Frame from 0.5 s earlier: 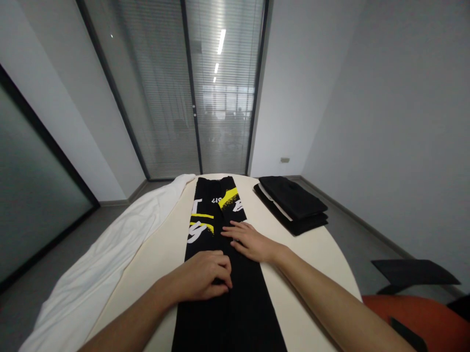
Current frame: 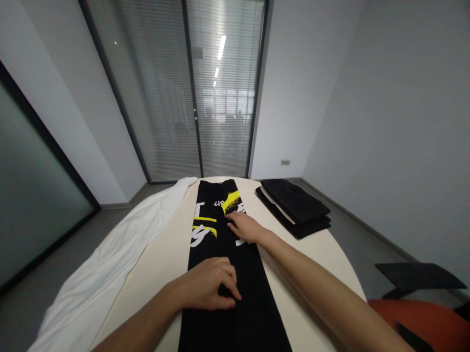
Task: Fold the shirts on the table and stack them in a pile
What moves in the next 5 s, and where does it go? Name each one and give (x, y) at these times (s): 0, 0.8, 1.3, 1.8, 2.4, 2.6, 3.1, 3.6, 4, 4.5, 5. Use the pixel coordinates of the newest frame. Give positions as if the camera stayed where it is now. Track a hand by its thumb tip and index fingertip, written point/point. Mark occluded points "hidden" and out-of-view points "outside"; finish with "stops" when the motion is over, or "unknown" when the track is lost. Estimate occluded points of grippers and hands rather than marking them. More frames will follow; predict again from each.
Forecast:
black T-shirt with white and yellow print: (224, 247) (224, 247) (224, 247) (224, 247) (224, 247) (224, 247) (224, 247) (223, 248) (223, 240) (222, 234) (223, 233)
left hand: (234, 308)/(242, 304) (235, 314)/(242, 312) (241, 346)/(245, 340) (229, 275)/(228, 279) (200, 243)/(196, 245) (200, 242)/(196, 245) (200, 240)/(196, 245) (207, 236)/(201, 245) (225, 271)/(228, 250) (219, 244)/(216, 239) (219, 242)/(216, 238)
right hand: (228, 224)/(225, 218) (217, 216)/(217, 212) (223, 220)/(226, 208) (222, 220)/(224, 209) (230, 273)/(220, 268) (231, 310)/(227, 304) outside/(230, 345) (234, 342)/(229, 324) (229, 267)/(233, 267) (258, 257)/(229, 231) (233, 253)/(226, 244)

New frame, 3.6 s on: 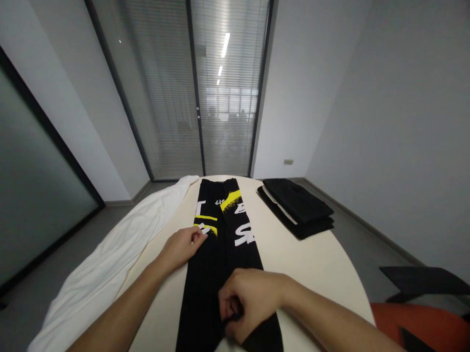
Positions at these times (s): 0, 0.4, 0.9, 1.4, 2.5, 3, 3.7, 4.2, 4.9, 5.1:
black T-shirt with white and yellow print: (223, 246) (223, 239) (222, 232) (223, 232) (222, 234) (221, 237) (220, 236) (220, 232) stops
left hand: (206, 235)/(201, 243) (223, 270)/(227, 250) (218, 243)/(216, 238) (218, 241)/(216, 237) (211, 263)/(212, 265) (207, 238)/(215, 235) (201, 236)/(198, 239) (198, 219)/(198, 220) (193, 219)/(193, 210) (193, 219)/(192, 213)
right hand: (231, 342)/(227, 324) (228, 266)/(232, 266) (257, 258)/(229, 230) (231, 253)/(225, 243) (230, 264)/(229, 253) (233, 241)/(229, 235) (226, 234)/(224, 230) (225, 216)/(224, 215) (234, 217)/(236, 199) (239, 214)/(239, 200)

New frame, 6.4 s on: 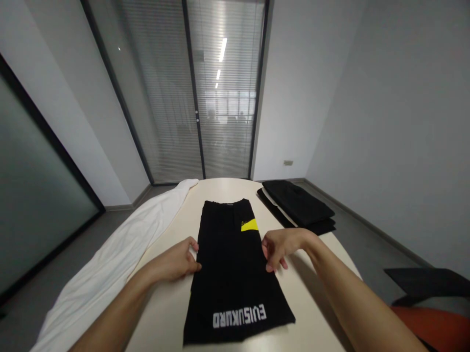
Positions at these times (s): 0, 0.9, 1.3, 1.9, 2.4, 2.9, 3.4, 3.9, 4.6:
black T-shirt with white and yellow print: (232, 260) (233, 263) (234, 263) (234, 263) (234, 263) (233, 263) (233, 262) (232, 246) (231, 239)
left hand: (200, 267)/(198, 252) (205, 241)/(204, 238) (204, 244)/(210, 232) (207, 244)/(209, 236) (213, 242)/(212, 243) (211, 243)/(214, 238) (210, 231)/(212, 226) (212, 199)/(210, 195) (207, 205)/(207, 198)
right hand: (270, 273)/(272, 264) (248, 237)/(254, 236) (250, 244)/(250, 236) (250, 242)/(248, 237) (245, 239)/(240, 239) (251, 243)/(249, 242) (252, 231)/(248, 230) (246, 202)/(243, 199) (245, 202)/(242, 194)

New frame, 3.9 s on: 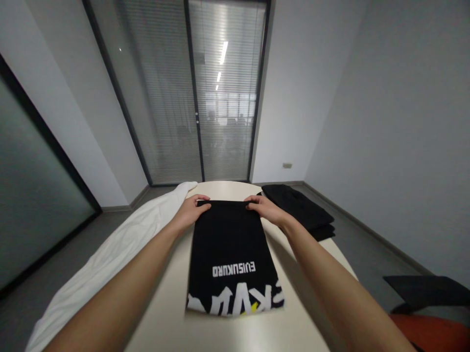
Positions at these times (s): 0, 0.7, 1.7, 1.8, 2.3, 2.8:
black T-shirt with white and yellow print: (231, 254) (231, 246) (228, 241) (228, 241) (228, 242) (229, 245)
left hand: (212, 205)/(210, 200) (206, 210)/(207, 202) (199, 230)/(199, 224) (198, 228)/(198, 223) (203, 266)/(198, 235) (199, 277)/(198, 243)
right hand: (246, 208)/(243, 205) (245, 207)/(241, 198) (250, 234)/(251, 224) (250, 232)/(250, 222) (265, 269)/(252, 240) (266, 276)/(264, 256)

